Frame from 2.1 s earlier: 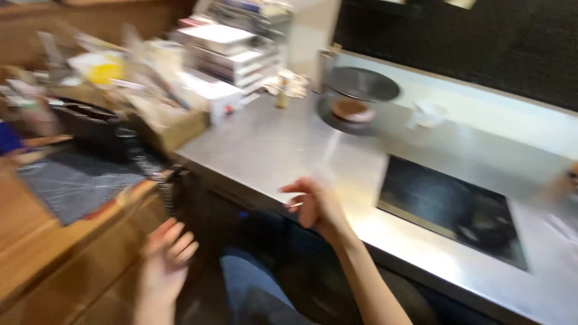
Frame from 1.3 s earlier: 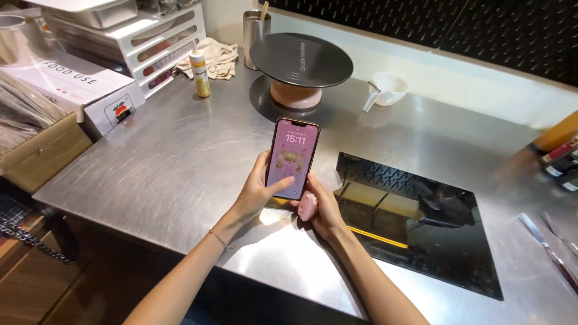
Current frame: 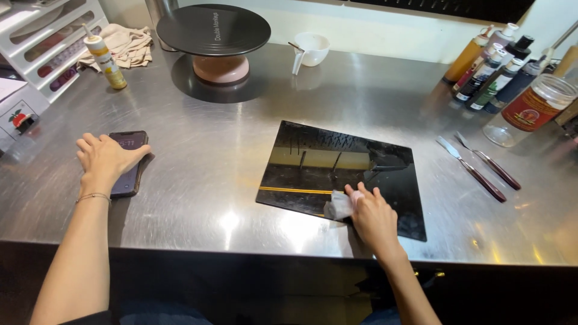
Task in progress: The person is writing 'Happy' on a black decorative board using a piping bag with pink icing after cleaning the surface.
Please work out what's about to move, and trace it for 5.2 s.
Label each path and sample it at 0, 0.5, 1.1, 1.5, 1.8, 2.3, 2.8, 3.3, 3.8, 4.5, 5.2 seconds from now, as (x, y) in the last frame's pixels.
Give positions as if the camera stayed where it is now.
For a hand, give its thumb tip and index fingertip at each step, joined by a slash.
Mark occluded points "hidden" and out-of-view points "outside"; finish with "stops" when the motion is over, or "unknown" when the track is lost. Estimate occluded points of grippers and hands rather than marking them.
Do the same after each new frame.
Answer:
piping bag with pink icing: (350, 201) (366, 229) (359, 207) (349, 243) (359, 256) (356, 261) outside (225, 290) (289, 220) (301, 162) (340, 210)
glossy black board: (343, 177) (343, 198) (332, 200) stops
left hand: (152, 146)/(107, 147) (305, 252)/(296, 212) (333, 265)/(319, 240) (320, 273)/(313, 265) (314, 273)/(312, 273) (308, 287)/(303, 283) outside outside/(215, 271) (254, 241)/(276, 198) (151, 149)/(97, 135) (322, 241)/(314, 219)
right hand: (357, 203)/(349, 185) (370, 234)/(360, 219) (382, 166)/(371, 198) (372, 187)/(365, 219) (409, 198)/(387, 235) (412, 209)/(391, 241) (75, 228)/(100, 290) (256, 257)/(221, 278) (270, 206)/(259, 220) (307, 133)/(302, 148) (363, 169)/(357, 202)

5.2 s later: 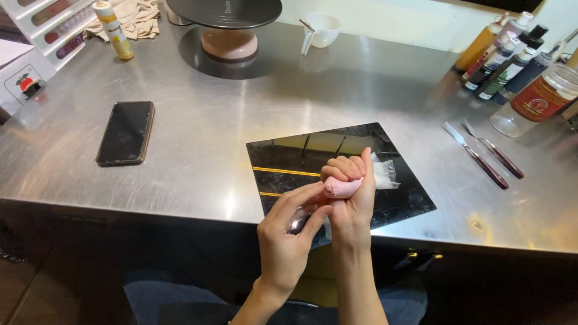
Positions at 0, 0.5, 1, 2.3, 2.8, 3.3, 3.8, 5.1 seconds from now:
piping bag with pink icing: (346, 186) (354, 210) (339, 181) (313, 124) (365, 113) (383, 116) (350, 124) (324, 136)
left hand: (329, 209)/(323, 186) (326, 232)/(324, 216) (303, 194)/(302, 194) (314, 129)/(309, 117) (305, 120)/(301, 107) (308, 122)/(305, 114) (309, 124)/(306, 115) (212, 25)/(219, 31)
right hand: (370, 147)/(363, 178) (381, 162)/(371, 196) (358, 142)/(346, 150) (324, 97)/(321, 120) (385, 81)/(382, 105) (405, 84)/(401, 109) (363, 89)/(365, 114) (337, 105)/(330, 124)

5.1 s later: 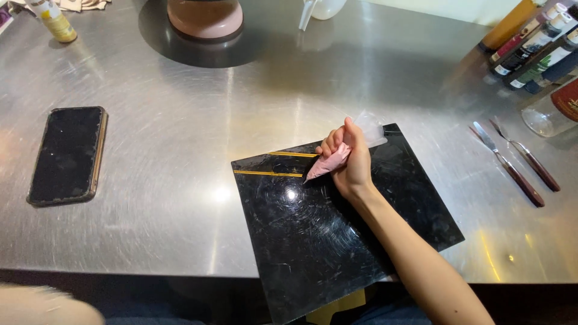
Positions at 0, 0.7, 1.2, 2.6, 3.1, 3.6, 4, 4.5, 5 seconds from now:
piping bag with pink icing: (332, 161) (336, 161) (336, 159) (400, 182) (425, 156) (494, 184) (451, 196) (369, 179) (315, 188)
left hand: (132, 50)/(154, 54) (167, 83)/(181, 79) (214, 105)/(226, 98) (322, 176)/(324, 166) (329, 178)/(330, 171) (325, 182)/(327, 177) (325, 186)/(326, 179) (323, 186)/(321, 175) (304, 206)/(299, 190)
right hand: (350, 120)/(341, 144) (355, 120)/(343, 145) (356, 119)/(345, 142) (416, 132)/(417, 165) (458, 123)/(449, 147) (557, 159)/(529, 185) (502, 167)/(479, 191) (392, 137)/(383, 164) (329, 145)/(323, 177)

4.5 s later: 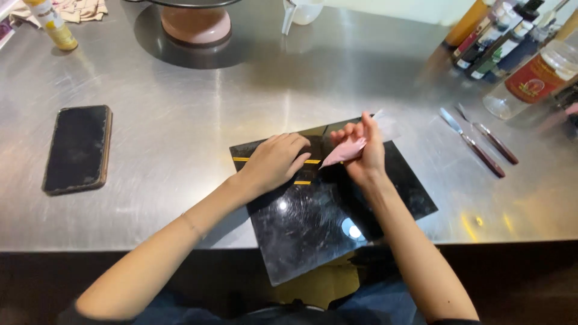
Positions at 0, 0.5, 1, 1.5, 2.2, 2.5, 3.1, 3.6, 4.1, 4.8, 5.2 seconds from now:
piping bag with pink icing: (348, 151) (301, 158) (307, 158) (308, 158) (294, 148) (310, 157) (322, 144) (314, 152) (314, 151) (323, 151) (323, 152)
glossy black board: (328, 193) (328, 193) (328, 193) (328, 193) (328, 193) (328, 193) (334, 183) stops
left hand: (308, 157)/(306, 149) (292, 174)/(287, 161) (284, 176)/(281, 170) (281, 175)/(280, 172) (280, 154)/(284, 139) (290, 175)/(273, 148) (308, 197)/(278, 155) (286, 170)/(283, 162) (278, 163)/(282, 163) (297, 169)/(293, 157) (299, 172)/(292, 158)
right hand: (364, 112)/(359, 136) (311, 120)/(308, 147) (318, 121)/(322, 153) (320, 122)/(325, 151) (307, 124)/(287, 131) (314, 123)/(326, 148) (325, 114)/(327, 126) (322, 122)/(328, 141) (321, 121)/(328, 141) (331, 114)/(338, 139) (331, 115)/(337, 139)

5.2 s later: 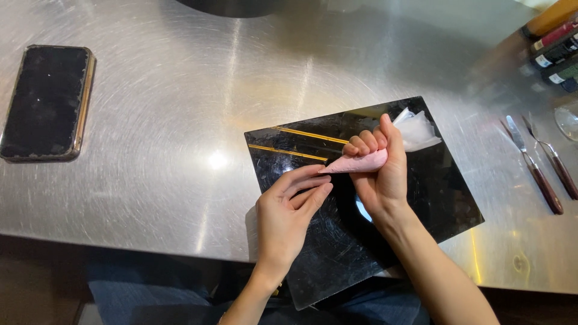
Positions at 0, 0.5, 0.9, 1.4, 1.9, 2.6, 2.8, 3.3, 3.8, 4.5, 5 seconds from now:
piping bag with pink icing: (362, 162) (363, 167) (359, 181) (355, 161) (350, 162) (352, 149) (356, 147) (373, 155) (384, 159) (388, 152) (349, 138)
left hand: (330, 189)/(322, 167) (322, 184)/(322, 173) (348, 182)/(359, 177) (348, 179)/(351, 150) (405, 177)/(425, 168) (331, 164)/(340, 138) (339, 157)/(347, 136) (337, 175)/(330, 162) (328, 169)/(330, 165) (337, 251)/(302, 181) (337, 250)/(326, 197)
right hand: (385, 116)/(386, 149) (383, 117)/(385, 153) (376, 143)/(348, 175) (359, 123)/(344, 118) (350, 136)/(341, 124) (386, 126)/(348, 98) (382, 115)/(345, 91) (389, 111)/(381, 113) (424, 112)/(402, 112) (419, 109)/(405, 111) (365, 92)/(351, 97)

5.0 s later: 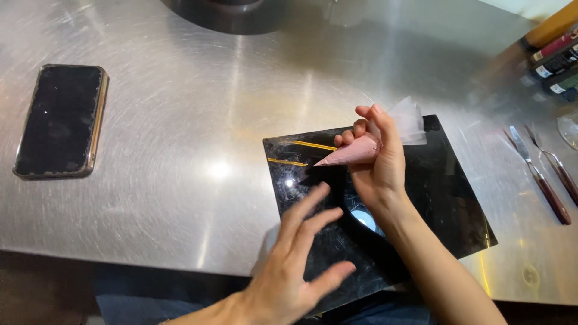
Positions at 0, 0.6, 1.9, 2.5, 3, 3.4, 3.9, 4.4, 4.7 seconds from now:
piping bag with pink icing: (359, 152) (321, 139) (315, 154) (311, 156) (307, 156) (307, 156) (458, 126) (396, 141) (379, 141)
left hand: (351, 265)/(339, 211) (317, 145)/(323, 134) (322, 212)/(308, 162) (324, 217)/(309, 169) (320, 215)/(307, 168) (319, 214)/(307, 166) (263, 116)/(266, 112) (295, 124)/(296, 111) (301, 133)/(305, 123)
right hand: (374, 108)/(360, 112) (329, 135)/(345, 88) (320, 132)/(319, 123) (318, 132)/(313, 127) (316, 131)/(312, 126) (316, 132)/(312, 126) (488, 100)/(500, 81) (416, 114)/(412, 99) (398, 110)/(392, 99)

